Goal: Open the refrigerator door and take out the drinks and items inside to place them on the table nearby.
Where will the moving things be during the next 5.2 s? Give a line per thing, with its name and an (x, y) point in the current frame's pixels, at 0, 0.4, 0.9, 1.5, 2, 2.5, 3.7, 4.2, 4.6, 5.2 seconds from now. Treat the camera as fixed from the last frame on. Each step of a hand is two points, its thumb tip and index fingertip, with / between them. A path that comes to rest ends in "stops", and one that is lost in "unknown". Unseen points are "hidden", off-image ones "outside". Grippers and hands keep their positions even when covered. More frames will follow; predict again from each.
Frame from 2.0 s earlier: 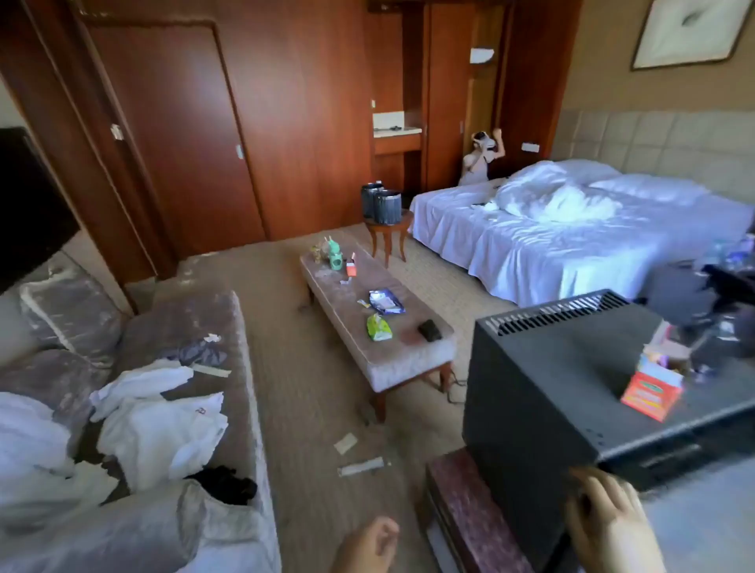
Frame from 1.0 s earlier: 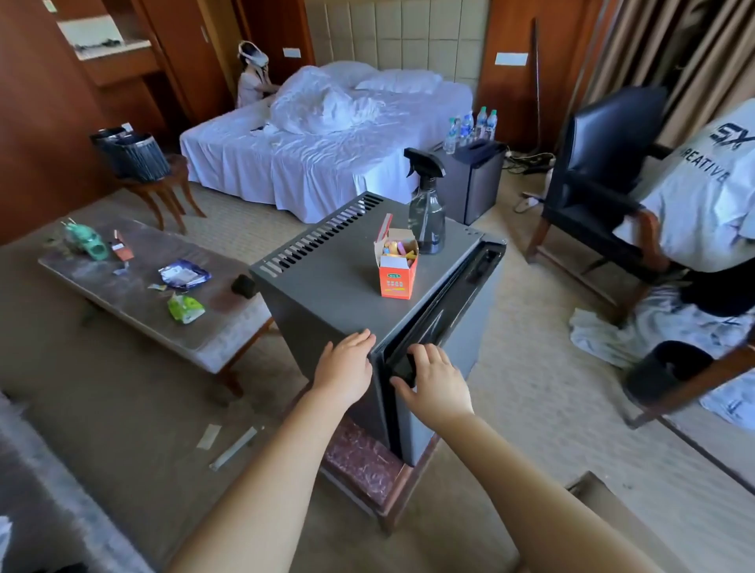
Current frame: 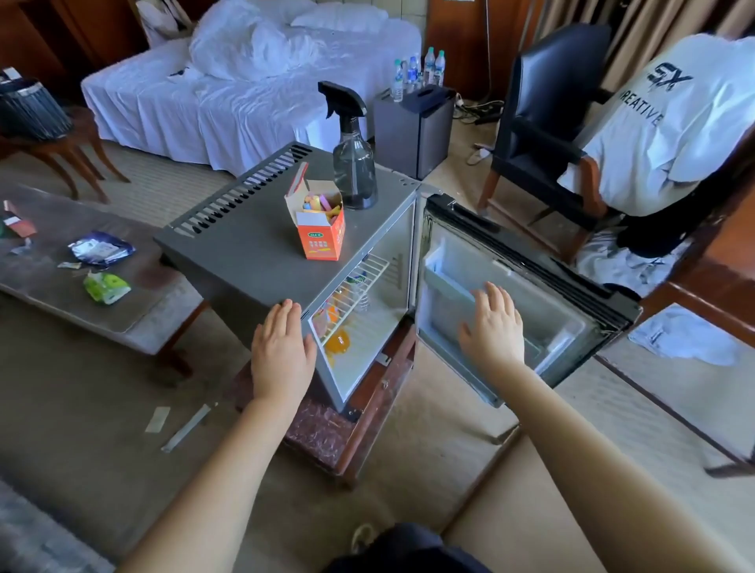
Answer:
mini refrigerator door: (519, 305) (522, 312) (430, 316) stops
plastic cup with red lid: hidden hidden (322, 317) (322, 317) (322, 317) (311, 313) (282, 419) (244, 382) (240, 383) (251, 370)
yellow-label iced tea bottle: hidden (325, 352) (325, 352) (325, 352) (325, 352) (325, 352) (325, 352) (316, 338) (319, 337) (323, 347)
left hand: (305, 344)/(292, 316) (305, 330)/(292, 310) (321, 301)/(303, 292) (318, 316)/(303, 293) (350, 373)/(339, 364) (336, 391)/(341, 388) (301, 416)/(268, 420) (259, 381)/(229, 387) (257, 381)/(229, 387) (270, 367)/(247, 375)
right hand: (467, 322)/(479, 290) (493, 279)/(517, 242) (460, 223)/(471, 193) (407, 272)/(408, 247) (392, 330)/(389, 326) (310, 323)/(310, 284) (335, 369)/(332, 350) (312, 357)/(314, 339) (311, 357)/(314, 340) (314, 362)/(321, 344)

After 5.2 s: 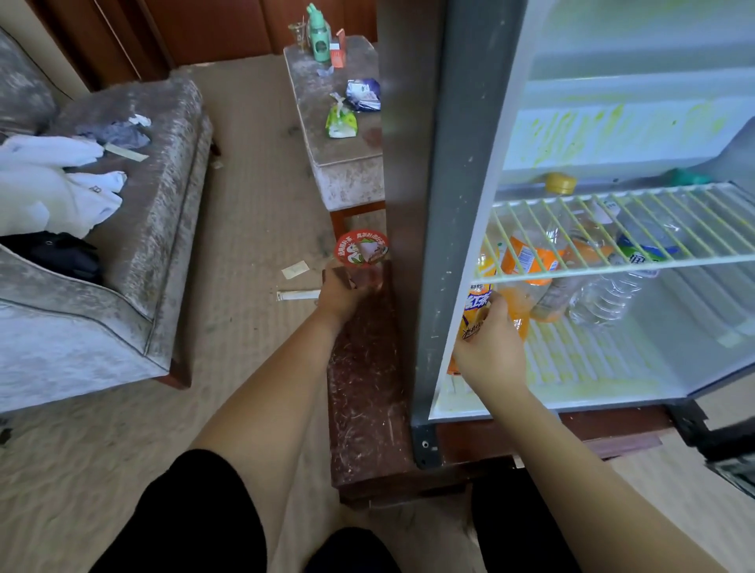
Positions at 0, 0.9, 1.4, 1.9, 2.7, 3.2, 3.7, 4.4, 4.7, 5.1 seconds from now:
yellow-label iced tea bottle: (477, 305) (400, 487) (352, 303) (372, 278) (379, 296) stops
orange soda bottle: (530, 260) (530, 260) (530, 260) (527, 264) (556, 398) (366, 474) (293, 287) (325, 275) stops
left hand: (385, 275)/(357, 267) (428, 507)/(405, 455) (381, 326)/(352, 307) (380, 282)/(369, 284) (395, 413)/(396, 418) (383, 457)/(358, 412) (323, 288)/(281, 270) (340, 279)/(309, 265) (338, 286)/(305, 272) (357, 322)/(342, 309)
right hand: (442, 316)/(476, 304) (420, 544)/(440, 448) (507, 333)/(529, 311) (493, 329)/(530, 307) (504, 474)/(550, 446) outside/(446, 486) (462, 381)/(479, 355) (475, 378)/(491, 356) (482, 375)/(499, 356) (551, 335)/(580, 322)

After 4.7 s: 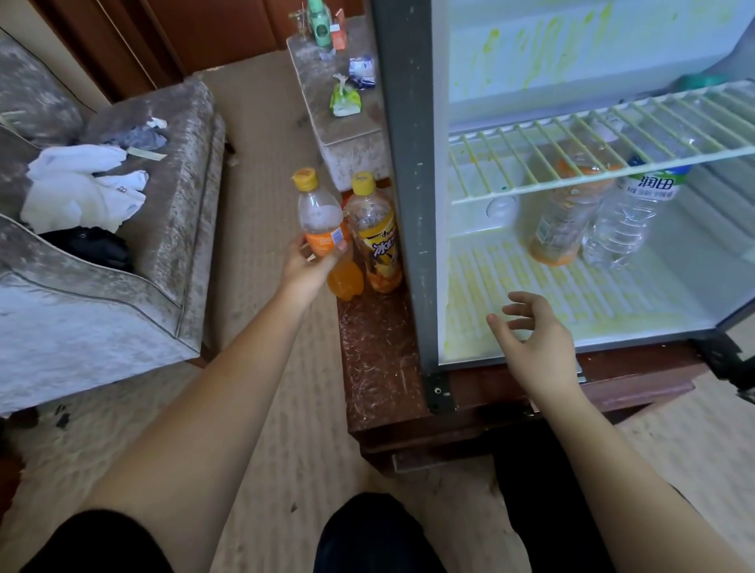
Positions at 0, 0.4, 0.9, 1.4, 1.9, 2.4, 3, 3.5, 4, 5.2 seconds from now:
white-capped bottle with orange label: (573, 196) (573, 196) (567, 191) (617, 354) (411, 480) (370, 302) (379, 283) stops
water bottle with green cap: (643, 189) (643, 189) (643, 189) (643, 189) (643, 189) (643, 189) (643, 189) (641, 187) (648, 312) (319, 272)
left hand: (343, 244)/(311, 236) (359, 268)/(344, 260) (440, 292)/(409, 262) (439, 288)/(415, 281) (419, 427)/(394, 388) (386, 288)/(356, 261) (390, 288)/(361, 237) (388, 288)/(366, 243) (395, 327)/(367, 307) (327, 262)/(290, 242)
right hand: (489, 316)/(507, 297) (558, 268)/(590, 254) (541, 205)/(591, 185) (577, 370)/(616, 347) (427, 491)/(440, 408) (524, 351)/(530, 327) (595, 275)/(618, 254) (599, 224)/(645, 208) (606, 357)/(655, 332) (459, 349)/(480, 317)

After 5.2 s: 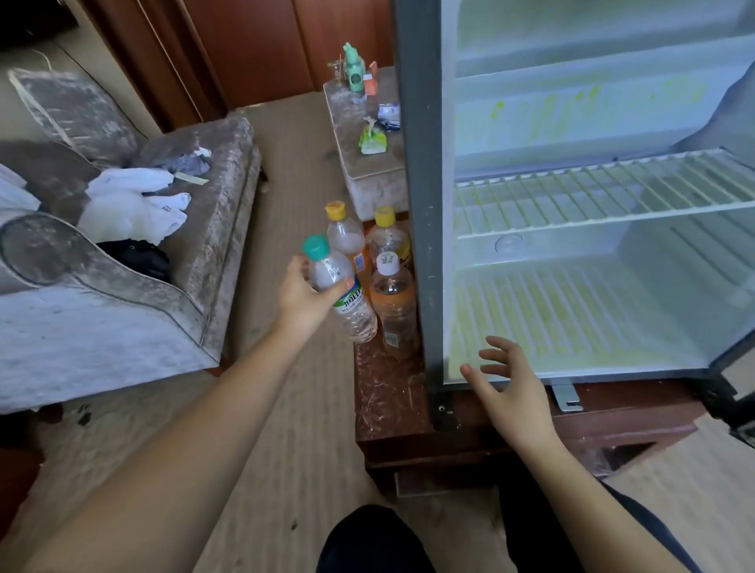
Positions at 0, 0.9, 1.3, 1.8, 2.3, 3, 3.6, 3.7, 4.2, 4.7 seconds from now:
water bottle with green cap: (341, 291) (353, 293) (357, 298) stops
left hand: (349, 282)/(318, 264) (354, 296)/(333, 277) (351, 283)/(342, 266) outside (450, 35)/outside outside outside outside (354, 66)/(355, 75) (385, 118)/(392, 120)
right hand: (463, 368)/(484, 341) (485, 376)/(505, 352) (538, 388)/(544, 358) (674, 46)/outside outside outside outside outside (397, 93)/(407, 99) (426, 145)/(430, 148)

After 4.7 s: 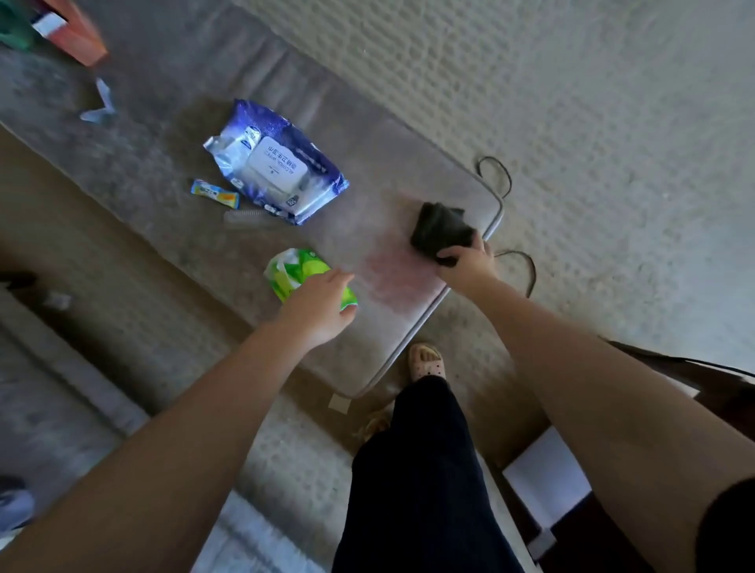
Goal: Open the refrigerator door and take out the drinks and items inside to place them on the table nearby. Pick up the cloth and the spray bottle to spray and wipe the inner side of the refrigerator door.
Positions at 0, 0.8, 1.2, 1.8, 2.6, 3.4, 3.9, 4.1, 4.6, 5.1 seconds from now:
dark cloth: (441, 232) (428, 346) hidden hidden hidden hidden hidden hidden hidden hidden
left hand: (354, 306)/(349, 273) (427, 415)/(398, 310) unknown
right hand: (440, 271)/(437, 256) (427, 384)/(438, 342) unknown

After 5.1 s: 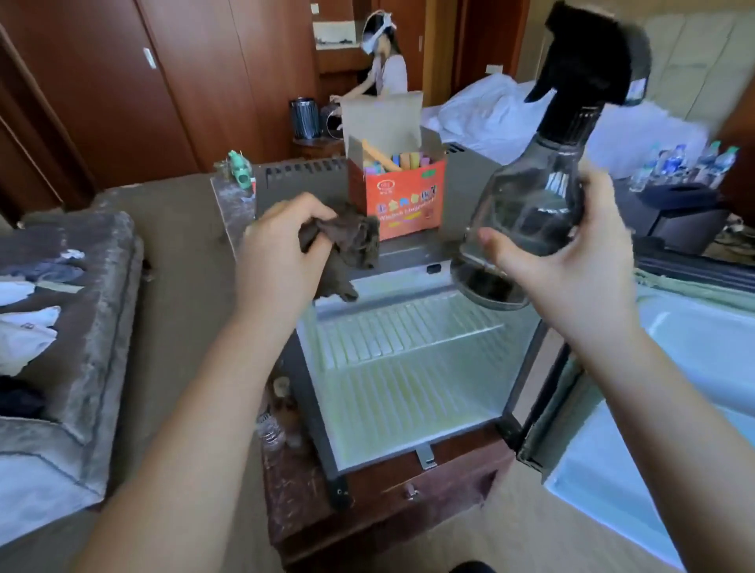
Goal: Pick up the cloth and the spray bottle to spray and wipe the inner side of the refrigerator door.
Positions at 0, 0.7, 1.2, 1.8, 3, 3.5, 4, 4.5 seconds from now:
dark cloth: (343, 248) (542, 558) outside (592, 518) outside outside (453, 521) outside
dark spray bottle: (537, 189) (611, 513) (716, 566) (705, 549) outside outside outside outside
left hand: (315, 237)/(329, 218) outside/(567, 516) outside/(704, 548) (645, 552)/(611, 479) outside (583, 553)/(593, 544) (449, 496)/(461, 491) (557, 559)/(570, 554)
right hand: (484, 233)/(545, 173) outside/(642, 503) outside (706, 495)/(718, 468) outside outside (589, 561)/outside outside

